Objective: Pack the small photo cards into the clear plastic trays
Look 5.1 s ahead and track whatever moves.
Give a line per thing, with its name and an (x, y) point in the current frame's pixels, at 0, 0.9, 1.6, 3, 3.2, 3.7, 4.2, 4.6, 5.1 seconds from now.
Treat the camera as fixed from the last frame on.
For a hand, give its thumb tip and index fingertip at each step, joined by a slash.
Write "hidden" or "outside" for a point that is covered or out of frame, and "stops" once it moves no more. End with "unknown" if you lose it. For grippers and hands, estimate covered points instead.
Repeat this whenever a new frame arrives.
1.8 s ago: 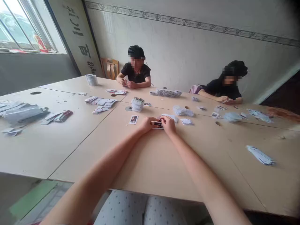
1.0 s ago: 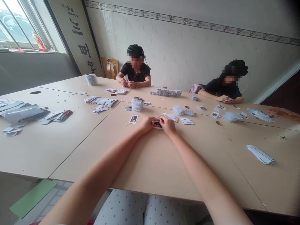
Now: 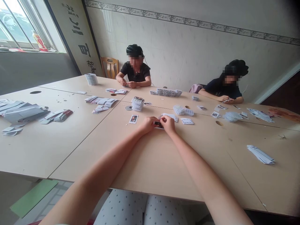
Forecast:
small white-bordered photo card: (158, 125) (159, 125) (159, 125) (159, 124) (159, 124) (159, 125) (159, 125) (158, 124) (139, 108)
left hand: (155, 125)/(161, 122) (154, 125)/(161, 121) (154, 125)/(161, 121) (156, 125)/(159, 118) (156, 125)/(159, 119) (156, 125)/(160, 120) (156, 125)/(161, 119) (154, 123)/(158, 114) (140, 111)/(135, 107)
right hand: (161, 120)/(161, 121) (162, 118)/(161, 120) (163, 118)/(162, 119) (163, 116)/(164, 117) stops

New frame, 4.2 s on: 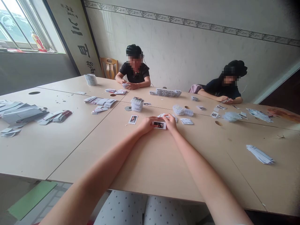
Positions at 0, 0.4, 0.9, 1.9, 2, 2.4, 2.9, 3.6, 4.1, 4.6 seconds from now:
small white-bordered photo card: (159, 125) (158, 124) (138, 108) (135, 116) (135, 116) (134, 119) stops
small white-bordered photo card: (133, 119) (133, 119) hidden hidden hidden (144, 113) (160, 115) (180, 107) (187, 103) (184, 102)
left hand: (156, 125)/(160, 119) (154, 124)/(158, 115) (139, 111)/(135, 107) (131, 116)/(132, 114) (131, 115)/(132, 114) (140, 112)/(142, 110) (153, 119)/(153, 116) (158, 127)/(160, 121) (163, 132)/(162, 124) (162, 131)/(162, 124)
right hand: (163, 116)/(163, 117) (164, 116)/(164, 117) (163, 116)/(164, 118) (163, 115)/(163, 117) (164, 115)/(162, 117) (163, 115)/(163, 116) (164, 115)/(165, 116) (174, 115)/(180, 107) (176, 116)/(186, 106) (178, 112)/(183, 102)

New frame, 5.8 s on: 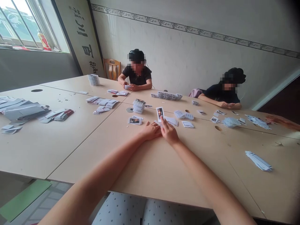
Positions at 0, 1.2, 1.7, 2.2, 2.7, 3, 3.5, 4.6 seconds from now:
small white-bordered photo card: (160, 114) (163, 123) (163, 124) stops
left hand: (162, 134)/(162, 129) (155, 121)/(155, 113) (162, 127)/(163, 122) (163, 129)/(163, 128) stops
right hand: (163, 127)/(161, 116) (167, 126)/(168, 124) (164, 125)/(164, 123) (162, 126)/(164, 127) (162, 127)/(162, 127) (163, 125)/(163, 127) stops

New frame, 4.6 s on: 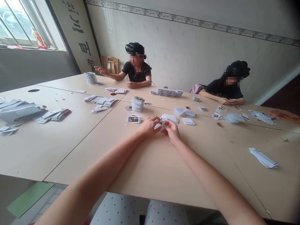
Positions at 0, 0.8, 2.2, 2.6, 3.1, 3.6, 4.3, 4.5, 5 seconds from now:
left hand: (161, 126)/(162, 125) (163, 126)/(164, 119) (161, 123)/(160, 124) (161, 124)/(160, 127) (161, 125)/(160, 128) (160, 125)/(160, 128) (159, 125)/(159, 129) (160, 126)/(158, 129) (159, 125)/(161, 125)

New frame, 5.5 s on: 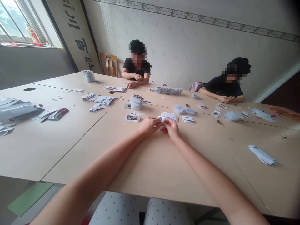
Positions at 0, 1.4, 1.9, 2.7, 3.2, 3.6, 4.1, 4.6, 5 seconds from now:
left hand: (160, 124)/(160, 125) (161, 123)/(161, 125) (161, 123)/(162, 122) (162, 123)/(162, 123) (161, 123)/(162, 124) (161, 123)/(161, 125) (160, 123)/(159, 126) (160, 123)/(159, 125) (152, 115)/(152, 114)

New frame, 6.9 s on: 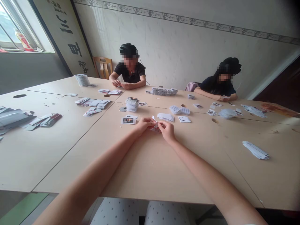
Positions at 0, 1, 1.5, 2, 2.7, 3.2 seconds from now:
left hand: (156, 123)/(156, 124) (151, 118)/(149, 119) (150, 117)/(147, 118) (151, 116)/(148, 115) (153, 124)/(155, 121) (155, 124)/(155, 121)
right hand: (158, 123)/(156, 124) (163, 120)/(163, 122) (166, 120)/(166, 121) (162, 120)/(162, 121) stops

